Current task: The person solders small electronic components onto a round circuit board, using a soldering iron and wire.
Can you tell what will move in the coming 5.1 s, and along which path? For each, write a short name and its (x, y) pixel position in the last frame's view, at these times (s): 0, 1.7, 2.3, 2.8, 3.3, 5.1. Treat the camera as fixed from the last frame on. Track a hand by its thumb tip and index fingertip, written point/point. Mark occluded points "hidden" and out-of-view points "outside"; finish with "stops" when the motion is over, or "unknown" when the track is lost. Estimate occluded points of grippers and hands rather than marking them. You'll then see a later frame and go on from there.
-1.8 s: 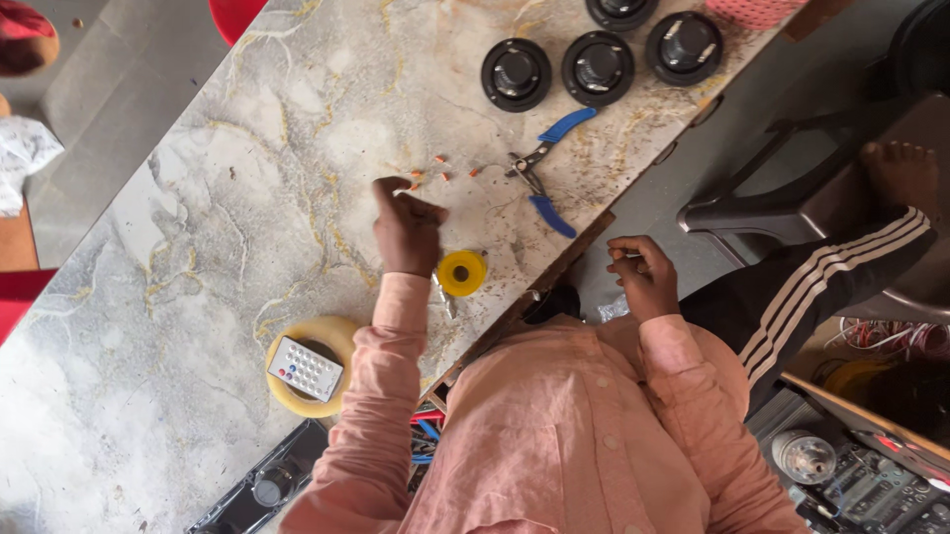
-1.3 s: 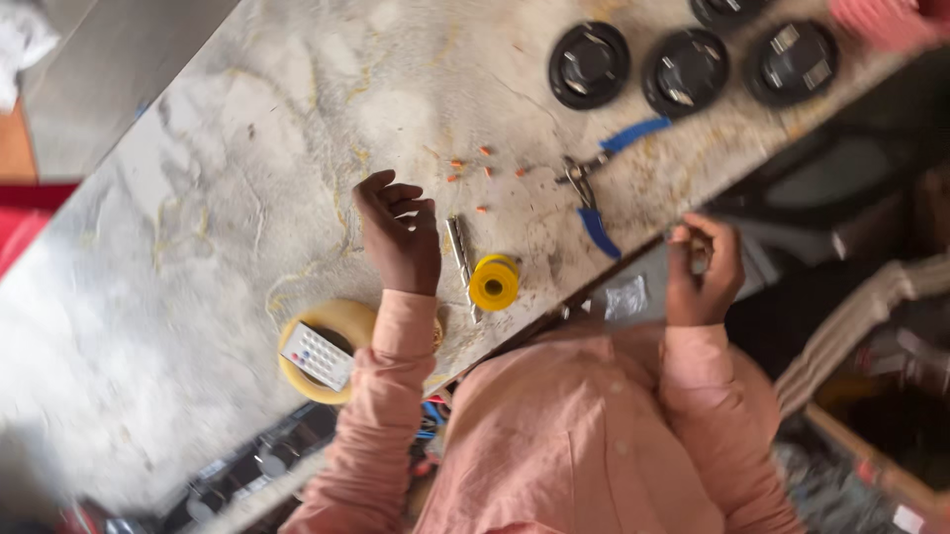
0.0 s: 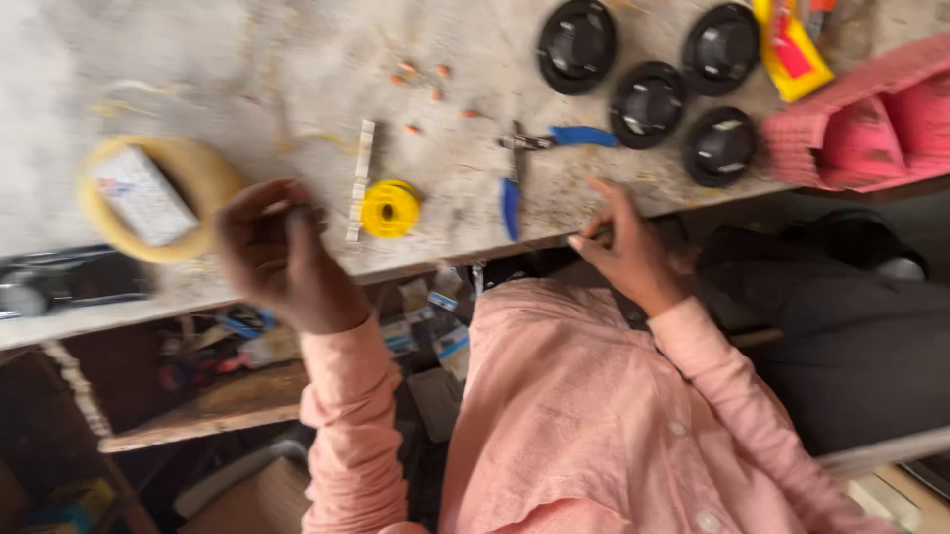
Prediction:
round yellow flux tin: (311, 275) (311, 275) (311, 275) (282, 201) (613, 208) hidden
left hand: (294, 186)/(275, 186) (514, 225)/(511, 225) (350, 269)/(312, 292) (300, 194)/(219, 234) (613, 229)/(572, 233) (408, 29)/(403, 32)
right hand: (573, 244)/(589, 190) (539, 202)/(547, 189) (580, 227)/(571, 224) (597, 228)/(583, 224) (652, 163)/(590, 178) outside

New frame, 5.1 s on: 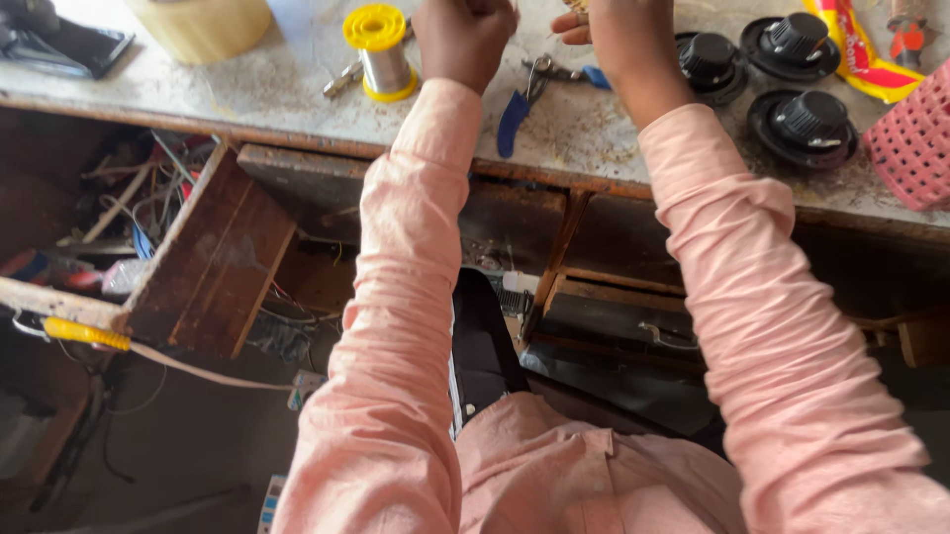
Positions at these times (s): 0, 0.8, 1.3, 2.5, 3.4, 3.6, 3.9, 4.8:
left hand: (510, 13)/(504, 13) outside outside outside outside outside outside outside

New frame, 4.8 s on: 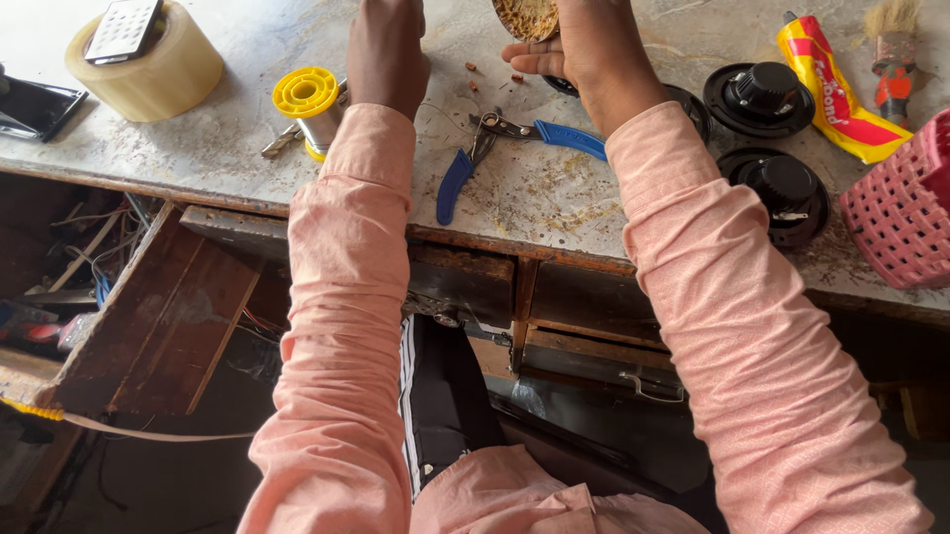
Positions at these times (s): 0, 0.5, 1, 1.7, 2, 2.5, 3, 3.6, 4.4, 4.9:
round yellow flux tin: (527, 13) outside outside outside outside outside outside (495, 14) (513, 13) outside
left hand: (405, 34)/(412, 18) (462, 3)/outside outside (399, 48)/(401, 26) (399, 53)/(412, 52) (427, 62)/(414, 55) (413, 62)/(420, 59) (478, 8)/(455, 6) (433, 34)/(438, 30) (391, 51)/(394, 68)

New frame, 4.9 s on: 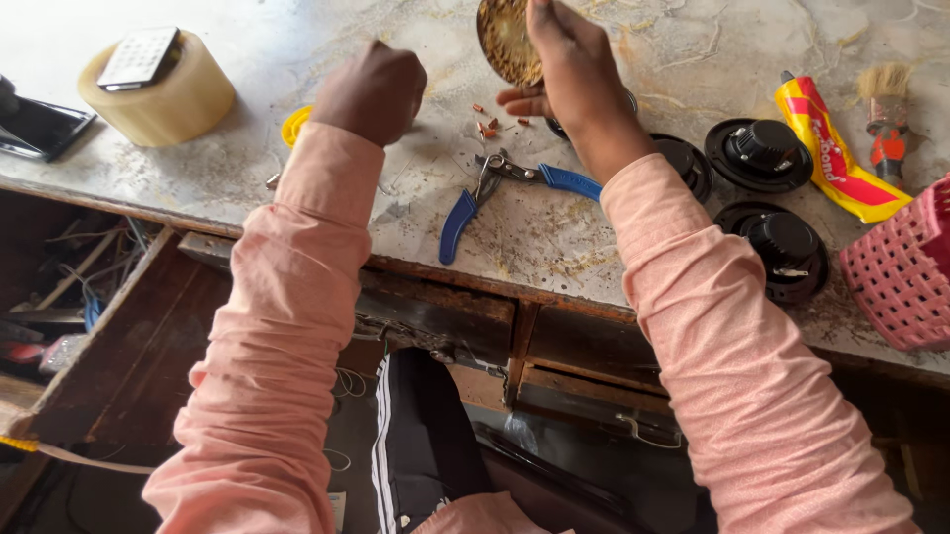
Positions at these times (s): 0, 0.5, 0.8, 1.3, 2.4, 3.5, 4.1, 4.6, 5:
round yellow flux tin: (509, 40) (496, 54) (495, 52) (514, 42) (474, 61) (560, 106) stops
yellow soldering iron with white cord: (15, 442) (15, 442) (15, 442) (15, 442) (15, 442) (21, 474) (361, 360) (604, 57) (724, 205)
small orange capacitor: hidden hidden (464, 45) (425, 72) (427, 101) hidden hidden hidden hidden
left hand: (398, 85)/(400, 101) (445, 53)/(446, 52) (464, 44)/(454, 39) (430, 70)/(423, 34) (426, 108)/(420, 103) outside (453, 504)/(440, 491) (459, 181)/(457, 164) (431, 183)/(435, 161)
right hand: (542, 0)/outside (518, 11)/(495, 33) (519, 7)/(490, 28) outside/(531, 0) (517, 9)/(467, 38) (623, 238)/(611, 226) (388, 428)/(423, 386) (679, 54)/(681, 59) unknown

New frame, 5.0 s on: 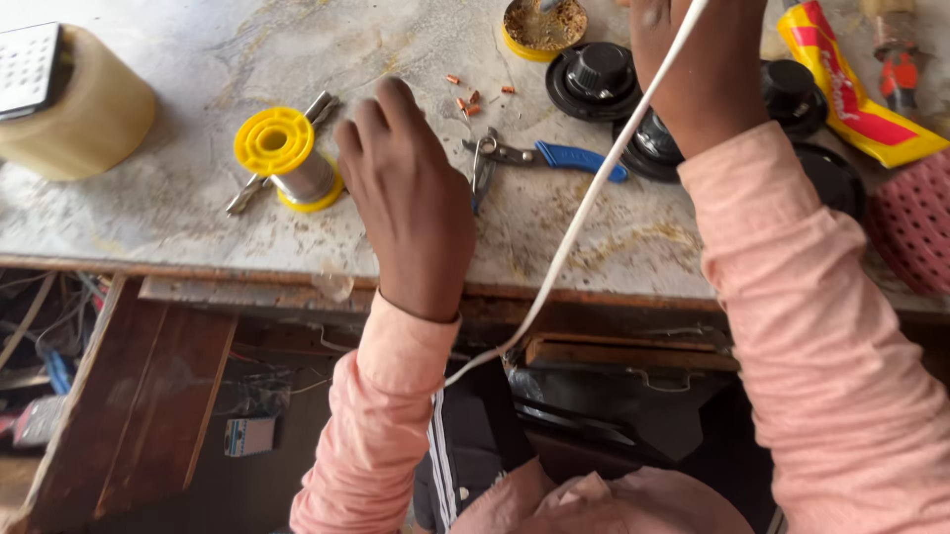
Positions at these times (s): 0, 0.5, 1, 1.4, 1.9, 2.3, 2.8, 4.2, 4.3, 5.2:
yellow soldering iron with white cord: (767, 126) (886, 274) (844, 292) (807, 280) (834, 278) (841, 274) (809, 252) outside outside outside
small orange capacitor: hidden (549, 205) hidden hidden hidden hidden hidden (766, 214) (771, 217) (769, 223)
left hand: (410, 142)/(410, 114) (545, 200)/(538, 195) (541, 242)/(556, 226) (542, 247)/(560, 217) (541, 243)/(558, 223) (545, 242)/(557, 221) (550, 216)/(550, 214) (765, 222)/(749, 217) (769, 225)/(749, 219) (765, 235)/(751, 229)

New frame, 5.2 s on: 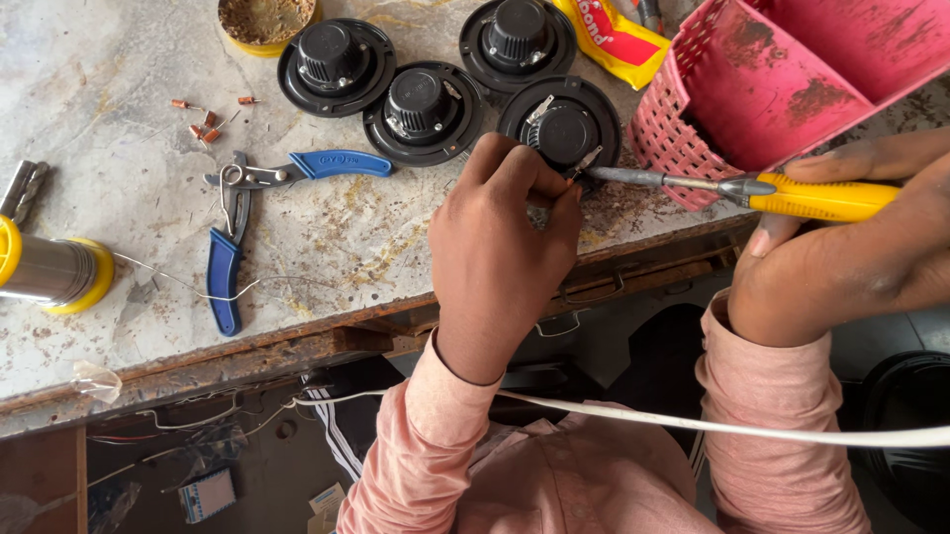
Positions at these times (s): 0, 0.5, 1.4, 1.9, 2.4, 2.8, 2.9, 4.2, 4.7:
yellow soldering iron with white cord: (809, 197) (796, 210) (836, 225) (754, 310) (692, 278) stops
round black tweeter speaker: (560, 131) (560, 131) (560, 131) (560, 131) (560, 131) (560, 131) (577, 130) hidden outside
right hand: (849, 129)/(851, 127) (849, 178)/(832, 174) (892, 214)/(874, 207) (827, 267)/(799, 268) (683, 302)/(686, 292) (670, 329)/(670, 338) (676, 326)/(670, 338) (678, 306)/(661, 314) (674, 296)/(658, 310)

